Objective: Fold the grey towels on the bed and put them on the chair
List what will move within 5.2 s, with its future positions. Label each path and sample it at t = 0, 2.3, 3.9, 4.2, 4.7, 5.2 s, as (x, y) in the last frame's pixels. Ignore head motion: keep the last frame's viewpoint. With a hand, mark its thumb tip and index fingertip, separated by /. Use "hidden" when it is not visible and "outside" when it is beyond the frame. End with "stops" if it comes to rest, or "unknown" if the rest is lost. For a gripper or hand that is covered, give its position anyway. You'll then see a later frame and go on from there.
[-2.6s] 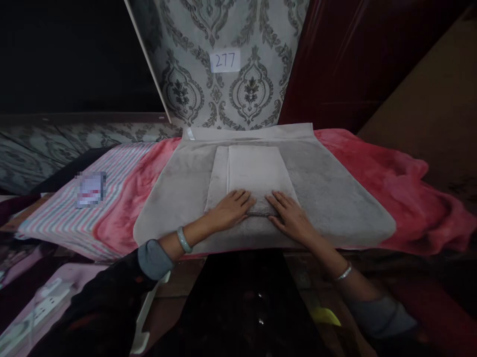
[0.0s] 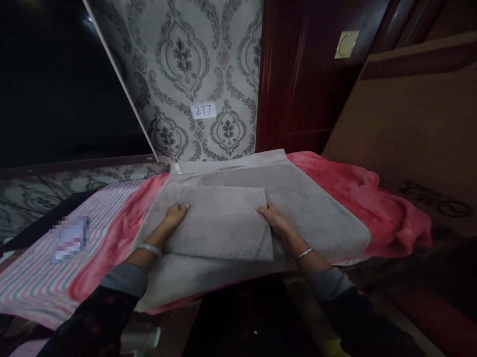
folded grey towel: (222, 222) (217, 217) (233, 215) stops
left hand: (189, 204)/(185, 208) (179, 204)/(177, 210) (208, 180)/(204, 175) (235, 203)/(237, 195) (236, 205)/(239, 194) (225, 187)/(223, 182)
right hand: (256, 208)/(256, 205) (260, 213)/(257, 206) (276, 227)/(278, 223) (280, 220)/(278, 223) (241, 234)/(234, 219) (240, 233)/(233, 217)

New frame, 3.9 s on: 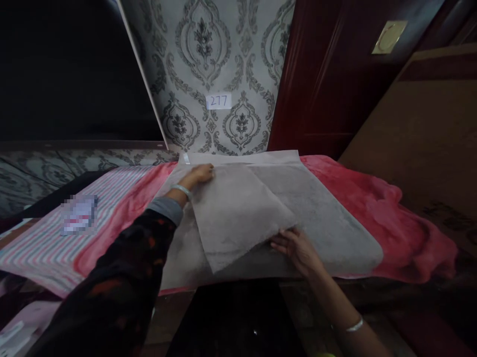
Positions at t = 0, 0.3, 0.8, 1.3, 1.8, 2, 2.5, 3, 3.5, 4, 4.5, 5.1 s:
folded grey towel: (237, 213) (236, 215) (235, 214) (235, 214) (235, 214) (235, 214) (235, 214) (235, 214) (234, 218) (235, 214) (219, 230) (198, 249)
left hand: (215, 174)/(212, 168) (240, 201)/(243, 192) (241, 202)/(245, 191) (231, 182)/(230, 177) (241, 227)/(246, 211) (249, 268)/(261, 243) (249, 260)/(254, 234) (230, 264)/(238, 249) (200, 247)/(201, 237) (239, 256)/(242, 252) (207, 257)/(203, 259) (159, 261)/(159, 254)
right hand: (281, 232)/(284, 227) (287, 225)/(283, 228) (242, 233)/(237, 216) (242, 231)/(236, 215) (255, 218)/(248, 215) (255, 202)/(249, 196) (239, 203)/(236, 191) (259, 201)/(259, 190) (281, 227)/(282, 225) (256, 223)/(261, 219) (268, 239)/(256, 242) (226, 198)/(231, 199)

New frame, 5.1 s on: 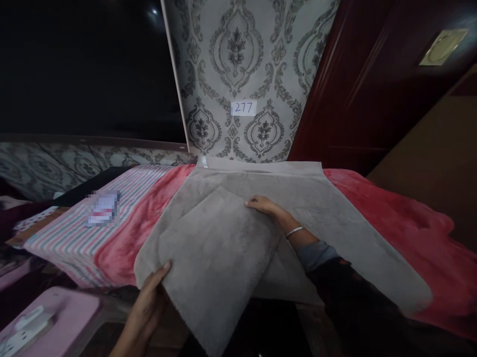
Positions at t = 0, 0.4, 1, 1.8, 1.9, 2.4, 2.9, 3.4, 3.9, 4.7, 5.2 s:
folded grey towel: (218, 258) (222, 241) (261, 227) stops
left hand: (177, 265)/(176, 257) (183, 226)/(179, 217) (238, 197)/(234, 186) (238, 191)/(234, 189) (238, 191)/(232, 190) (281, 252)/(277, 231) (228, 241)/(225, 222) (247, 197)/(246, 188) (259, 200)/(257, 191) (249, 201)/(246, 191) (249, 200)/(246, 191)
right hand: (245, 206)/(250, 207) (263, 198)/(262, 197) (293, 205)/(295, 192) (271, 211)/(273, 200) (271, 211)/(273, 200) (282, 229)/(282, 216) (280, 233)/(281, 220) (269, 201)/(270, 191) (273, 201)/(275, 194) (259, 198)/(261, 189) (289, 200)/(291, 194)

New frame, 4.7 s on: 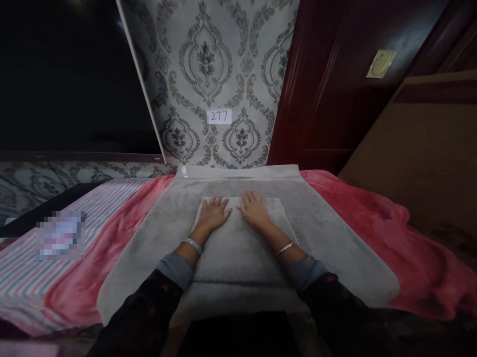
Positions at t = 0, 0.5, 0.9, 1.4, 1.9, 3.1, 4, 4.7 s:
left hand: (230, 210)/(227, 201) (230, 209)/(228, 200) (229, 209)/(228, 201) (229, 212)/(227, 202) (260, 268)/(254, 243) (227, 225)/(224, 211) (227, 212)/(226, 202) (239, 238)/(240, 221)
right hand: (240, 207)/(242, 197) (270, 206)/(271, 199) (236, 231)/(239, 216) (289, 241)/(290, 228) (268, 251)/(267, 233) (252, 218)/(253, 207) (249, 216)/(251, 205) (249, 215)/(251, 204)

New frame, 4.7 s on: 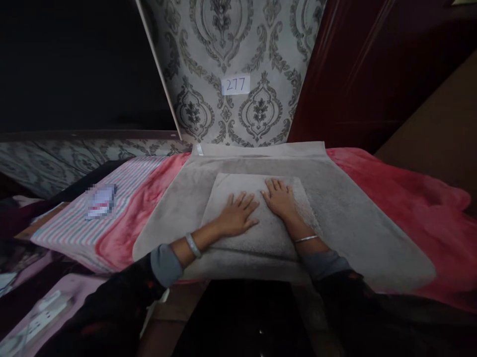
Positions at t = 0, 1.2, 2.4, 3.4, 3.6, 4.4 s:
left hand: (253, 212)/(254, 196) (225, 230)/(223, 213) (232, 185)/(226, 181) (211, 212)/(209, 200) (239, 228)/(237, 210) (218, 233)/(216, 216)
right hand: (263, 191)/(266, 181) (269, 226)/(269, 209) (268, 192)/(268, 184) (293, 236)/(293, 219) (278, 231)/(275, 213) (271, 233)/(270, 217)

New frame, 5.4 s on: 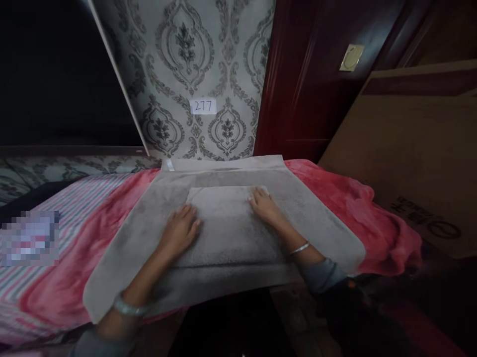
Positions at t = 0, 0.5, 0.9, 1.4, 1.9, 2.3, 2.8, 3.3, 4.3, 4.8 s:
left hand: (197, 221)/(198, 209) (216, 205)/(214, 195) (208, 192)/(204, 186) (221, 196)/(222, 189) (214, 209)/(212, 196) (209, 236)/(208, 219) (217, 240)/(217, 224) (217, 247)/(217, 228) unknown

